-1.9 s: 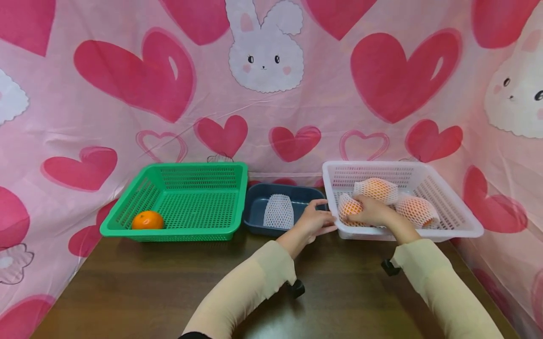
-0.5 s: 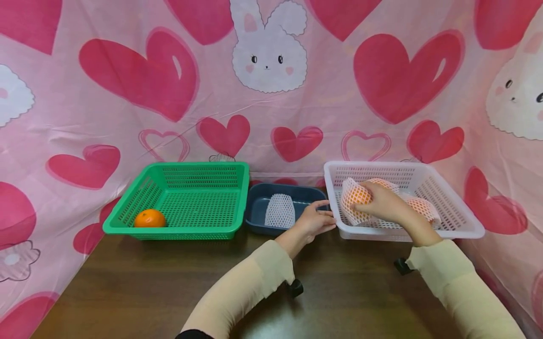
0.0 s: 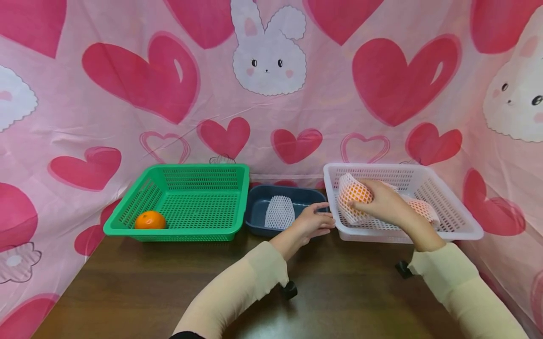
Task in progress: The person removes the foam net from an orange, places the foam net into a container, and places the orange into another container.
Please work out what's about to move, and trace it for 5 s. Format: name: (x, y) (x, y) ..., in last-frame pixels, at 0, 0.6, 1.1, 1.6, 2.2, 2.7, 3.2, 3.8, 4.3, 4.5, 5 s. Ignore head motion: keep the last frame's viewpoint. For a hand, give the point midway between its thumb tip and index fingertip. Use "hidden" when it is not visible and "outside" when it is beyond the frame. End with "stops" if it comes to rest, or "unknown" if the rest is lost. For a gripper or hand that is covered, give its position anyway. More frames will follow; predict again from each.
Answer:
orange: (356, 199) (344, 203) (332, 209) (320, 226) (307, 246) (298, 255) (292, 258) (290, 260) (288, 262) (288, 262) (290, 267)
white foam net: (354, 200) (342, 204) (329, 210) (318, 227) (306, 247) (296, 256) (292, 258) (289, 260) (288, 261) (288, 261) (290, 265)
left hand: (334, 212) (325, 215) (313, 223) (299, 236) (291, 246) (289, 249) (286, 250) (286, 251) stops
right hand: (354, 192) (341, 200) (330, 207) (316, 223) (301, 243) (293, 254) (289, 257) (290, 257) (293, 250) (293, 250) (292, 256)

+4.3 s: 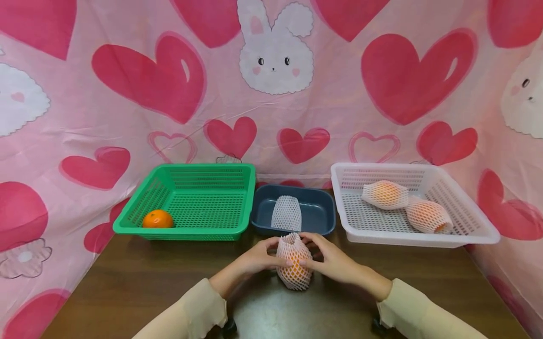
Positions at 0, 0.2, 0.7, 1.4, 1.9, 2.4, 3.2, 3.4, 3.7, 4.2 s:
orange: (294, 263) (294, 263) (296, 268) stops
white foam net: (294, 262) (294, 262) (296, 266) stops
left hand: (290, 255) (291, 255) (291, 255) (293, 257) (292, 260) (292, 259) (297, 264) (296, 263) stops
right hand: (299, 251) (299, 251) (299, 257) (300, 256) (302, 259) (301, 260) stops

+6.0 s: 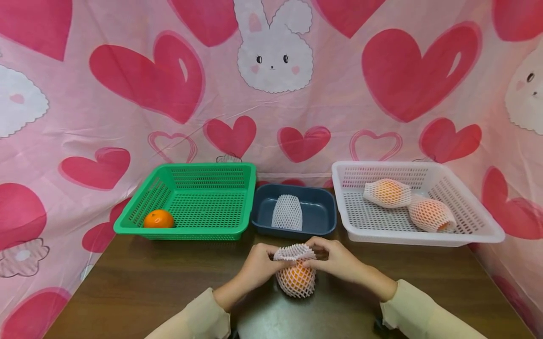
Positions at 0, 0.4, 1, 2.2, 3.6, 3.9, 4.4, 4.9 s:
orange: (296, 276) (294, 276) (294, 271) (290, 271) (284, 271) stops
white foam net: (295, 271) (294, 271) (294, 265) (289, 258) (286, 246) (289, 246) (287, 244) (286, 239)
left hand: (293, 266) (287, 260) (293, 263) (289, 262) (285, 254) (289, 264) stops
right hand: (302, 262) (299, 270) (301, 262) (296, 258) (292, 252) (294, 253) (294, 248) (293, 242)

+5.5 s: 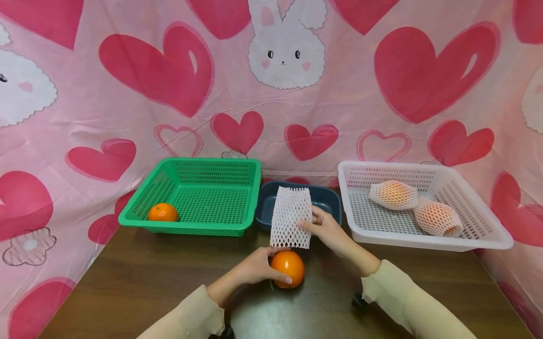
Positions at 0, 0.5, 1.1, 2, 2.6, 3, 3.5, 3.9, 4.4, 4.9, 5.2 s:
orange: (287, 269) (286, 269) (287, 270) (287, 270) (287, 270) (287, 270) (287, 270) (286, 270) (281, 262) (267, 252) (260, 246)
white foam net: (290, 218) (287, 207) (285, 199) (277, 203) (280, 205) stops
left hand: (291, 268) (292, 266) (291, 267) (292, 266) (292, 267) (292, 266) (292, 266) (291, 266) (285, 259) (270, 246) (262, 240)
right hand: (298, 216) (296, 205) (292, 196) (283, 201) (289, 200) (289, 207) (291, 204) (292, 202) (292, 201) (282, 205) (271, 207)

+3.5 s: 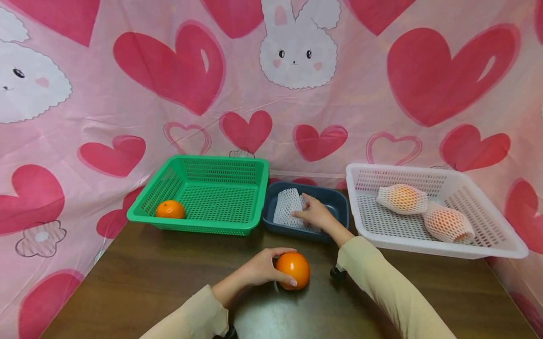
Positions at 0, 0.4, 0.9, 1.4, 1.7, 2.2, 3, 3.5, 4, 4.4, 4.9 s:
orange: (292, 271) (292, 271) (287, 264) (274, 253) (268, 247) (257, 234) (247, 216) (230, 206) (217, 202) (205, 199) (199, 205)
left hand: (297, 268) (296, 267) (291, 260) (276, 246) (269, 240) (258, 226) (246, 209) (231, 199) (217, 195) (205, 192) (201, 200)
right hand: (297, 204) (299, 203) (299, 201) (288, 206) (278, 207) (263, 209) stops

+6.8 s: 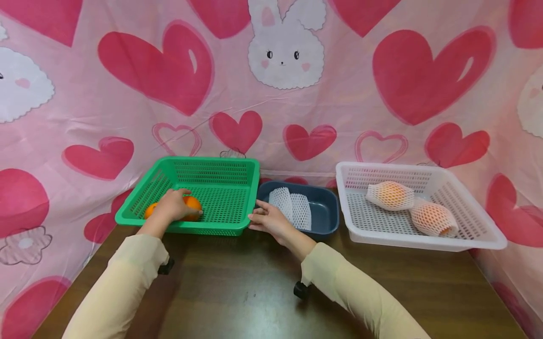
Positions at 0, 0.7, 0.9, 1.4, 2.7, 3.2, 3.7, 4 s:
orange: (188, 210) (197, 200) stops
left hand: (193, 203) (203, 190) (209, 191) (228, 189) (285, 191) (306, 195) (333, 202) (343, 207)
right hand: (251, 209) (264, 196) (270, 193) (291, 189) (354, 189) (376, 189) (387, 186) (388, 188)

